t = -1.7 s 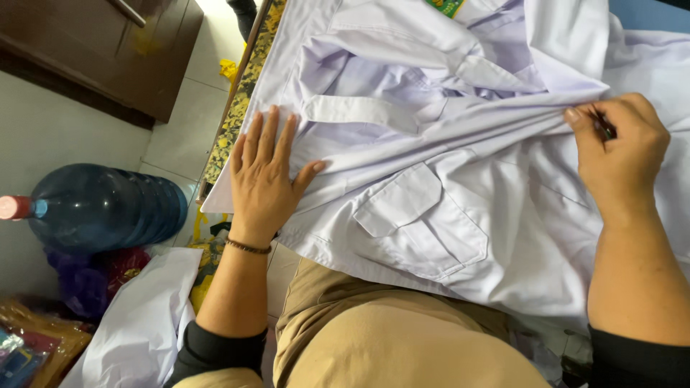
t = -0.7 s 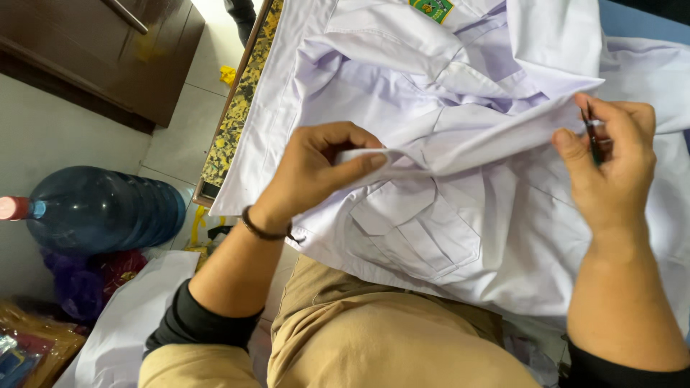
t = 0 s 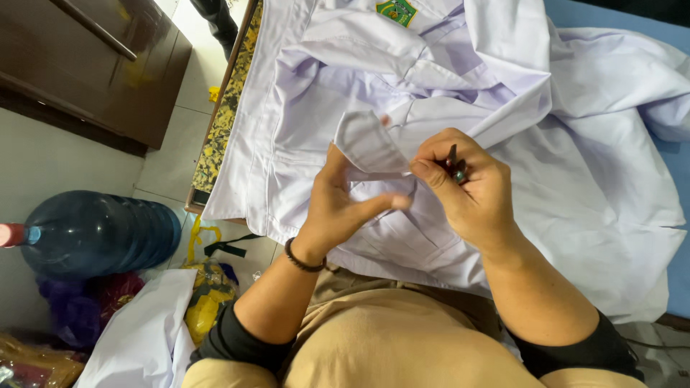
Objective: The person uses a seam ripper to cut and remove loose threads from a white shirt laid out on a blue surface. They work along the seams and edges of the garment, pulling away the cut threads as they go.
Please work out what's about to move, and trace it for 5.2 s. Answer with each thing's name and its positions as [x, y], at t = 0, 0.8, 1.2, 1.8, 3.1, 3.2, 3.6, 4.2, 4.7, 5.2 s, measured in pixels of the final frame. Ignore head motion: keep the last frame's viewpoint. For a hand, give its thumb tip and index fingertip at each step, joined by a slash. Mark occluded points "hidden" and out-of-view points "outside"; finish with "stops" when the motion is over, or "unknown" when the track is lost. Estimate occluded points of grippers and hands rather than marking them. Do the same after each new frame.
white shirt with green badge: [453, 121] [456, 131] [454, 130] [469, 127] [472, 140] [472, 140] [472, 141] [464, 142] [470, 146] [491, 140]
black thread snips: [456, 167] [435, 182] [425, 179] [493, 178] [480, 214] [482, 216] [496, 228] [498, 79] [499, 134] [572, 242]
left hand: [395, 191]/[371, 133] [386, 169]/[391, 173] [395, 167]/[400, 173] [436, 192]/[431, 178] [444, 218]/[444, 212] [445, 218]/[445, 213] [447, 224]/[444, 212] [457, 291]/[443, 278] [440, 149]/[439, 123] [448, 182]/[478, 145]
right hand: [414, 157]/[418, 170] [419, 176]/[414, 159] [414, 173]/[410, 167] [434, 177]/[453, 165] [460, 207]/[454, 198] [460, 207]/[454, 200] [459, 218]/[460, 213] [470, 87]/[498, 62] [477, 127]/[480, 121] [526, 228]/[528, 223]

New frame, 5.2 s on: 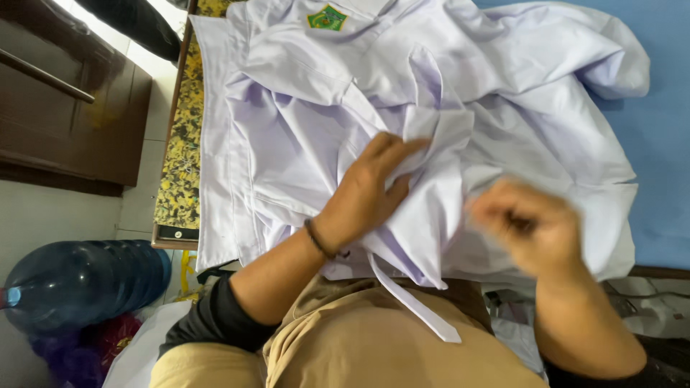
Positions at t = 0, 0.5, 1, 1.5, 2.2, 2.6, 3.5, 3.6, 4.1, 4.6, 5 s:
white shirt with green badge: [431, 135] [424, 142] [439, 145] [441, 150] [417, 147] [421, 143] [420, 132] [420, 132] [411, 124] [412, 134] [419, 129]
black thread snips: [520, 223] [610, 50] [520, 170] [620, 167] [493, 210] [473, 212] [482, 158] [486, 147] [427, 177] [454, 149] [416, 167]
left hand: [401, 181]/[420, 141] [382, 192]/[382, 160] [349, 183]/[376, 159] [316, 189]/[326, 152] [262, 162]/[281, 149] [333, 203]/[350, 175] [389, 169]/[392, 151] [384, 176]/[388, 158] [384, 189]/[388, 146] [384, 165]/[380, 144] [386, 160]/[380, 144]
right hand: [476, 216]/[477, 211] [542, 67]/[582, 36] [504, 151]/[486, 143] [555, 160]/[565, 150] [436, 195]/[443, 197] [430, 209]/[434, 197] [443, 147]/[449, 151] [440, 135]/[450, 137] [387, 154]/[396, 151] [429, 145]/[423, 119] [407, 166]/[413, 150]

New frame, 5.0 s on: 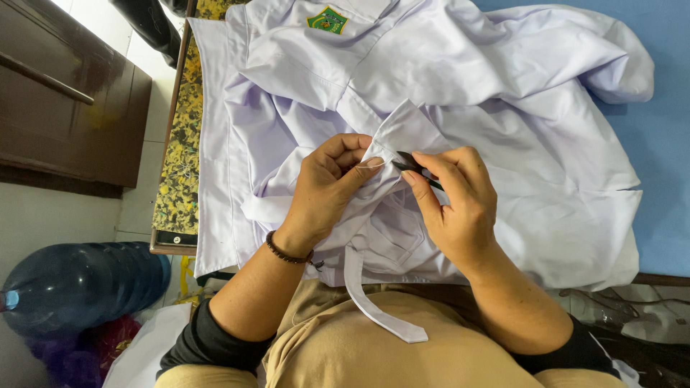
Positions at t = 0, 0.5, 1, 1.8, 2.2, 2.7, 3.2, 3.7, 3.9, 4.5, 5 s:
black thread snips: [418, 169] [415, 169] [415, 170] [413, 169] [413, 169] [409, 192] [451, 184] [419, 177] [422, 178] [414, 178] [407, 173]
left hand: [387, 162]/[381, 145] [382, 159]/[378, 142] [388, 163]/[383, 145] [391, 165]/[385, 150] [392, 168]/[386, 151] [387, 173]/[389, 154] [387, 170]/[389, 156] [387, 165]/[385, 153] [389, 166]/[387, 153] stops
right hand: [408, 168]/[415, 152] [407, 166]/[413, 153] [409, 165]/[412, 157] [411, 167]/[416, 160] [411, 168]/[416, 161] [392, 173]/[394, 161] [418, 185]/[424, 159] [415, 179]/[419, 161] [418, 180]/[423, 163] [413, 178]/[418, 162] [415, 177]/[412, 167]

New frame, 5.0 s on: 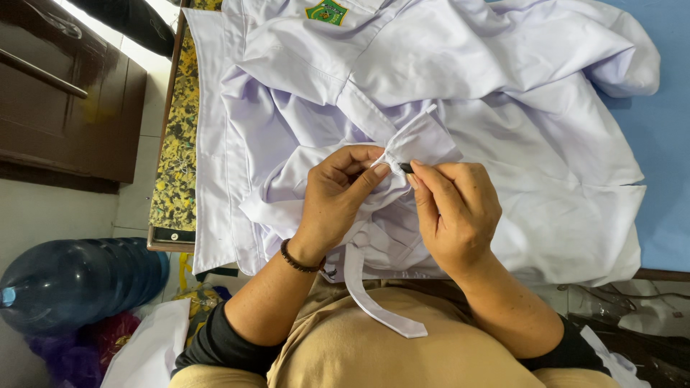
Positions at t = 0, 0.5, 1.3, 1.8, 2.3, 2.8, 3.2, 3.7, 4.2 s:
white shirt with green badge: [420, 127] [420, 127] [421, 124] [423, 125] [423, 126] [426, 125] [434, 124] stops
black thread snips: [409, 168] [410, 166] [419, 172] [421, 174] [421, 176] [460, 193] [546, 162] [450, 197] [530, 175]
left hand: [392, 165]/[390, 153] [397, 171]/[395, 162] [397, 177]/[393, 165] [396, 178]/[396, 164] [398, 182]/[397, 168] [422, 193]/[423, 179] [421, 187]/[420, 184] [398, 177]/[418, 176] [419, 189]/[414, 180]
right hand: [417, 172]/[414, 163] [413, 168]/[415, 153] [419, 170]/[423, 161] [419, 172]/[423, 165] [422, 173]/[423, 166] [431, 172]/[432, 174] [512, 140]/[512, 143] [416, 191]/[436, 161] [509, 153]/[505, 127]

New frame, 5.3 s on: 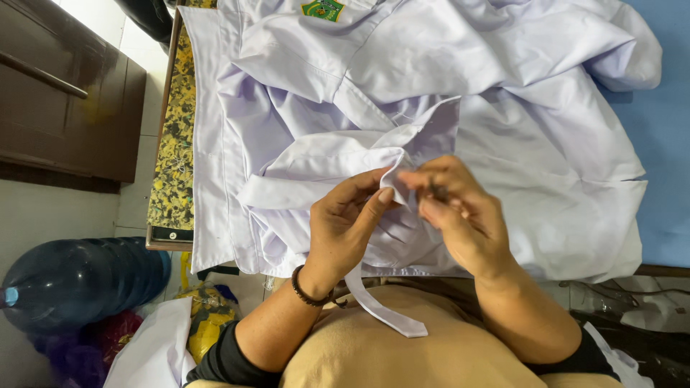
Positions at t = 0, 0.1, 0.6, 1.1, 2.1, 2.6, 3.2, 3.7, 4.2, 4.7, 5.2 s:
white shirt with green badge: [420, 124] [420, 124] [417, 123] [425, 124] [419, 122] [417, 123] [419, 124] [417, 124] [416, 123] [418, 123] [435, 116]
black thread snips: [438, 192] [459, 189] [452, 167] [433, 175] [415, 175] [410, 179] [403, 179] [394, 172] [399, 181] [437, 194] [428, 208]
left hand: [390, 193]/[390, 173] [392, 195]/[393, 176] [385, 189]/[387, 174] [393, 195]/[397, 178] [373, 189]/[375, 168] [371, 193]/[373, 177] [360, 187]/[371, 182] [362, 185]/[373, 181] [364, 185]/[373, 179] [379, 193]/[384, 186] [424, 158]/[424, 136]
right hand: [422, 199]/[408, 169] [410, 185]/[413, 156] [438, 160]/[429, 132] [427, 174]/[429, 161] [411, 175]/[413, 154] [405, 178]/[408, 157] [401, 180]/[399, 159] [405, 178]/[398, 165] [397, 183]/[399, 167] [390, 213]/[411, 161] [394, 215]/[411, 184]

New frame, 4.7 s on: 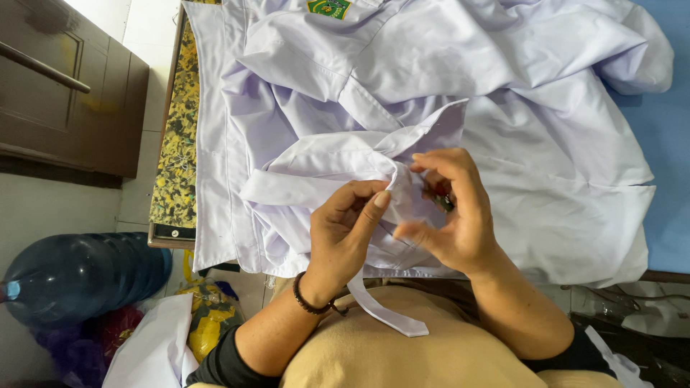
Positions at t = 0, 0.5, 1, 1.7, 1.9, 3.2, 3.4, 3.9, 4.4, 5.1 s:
white shirt with green badge: [423, 124] [440, 118] [435, 114] [441, 112] [438, 113] [436, 122] [436, 123] [437, 125] [431, 127] [427, 128]
black thread snips: [442, 196] [432, 210] [448, 151] [439, 148] [464, 180] [463, 198] [464, 199] [443, 205] [443, 205] [438, 212]
left hand: [383, 195]/[387, 187] [428, 160]/[429, 137] [421, 135]/[426, 137] [428, 135]/[425, 136] [412, 124]/[413, 125] [402, 194]/[408, 186] [398, 198]/[398, 195] [409, 188]/[402, 187] [394, 197]/[386, 199] [394, 190]/[387, 204]
right hand: [394, 215]/[416, 162] [397, 216]/[415, 186] [448, 152]/[454, 136] [448, 146]/[454, 153] [435, 181]/[443, 155] [444, 194]/[447, 181] [443, 198]/[445, 184] [435, 202]/[438, 194] [430, 202]/[433, 192] [427, 209]/[430, 199]

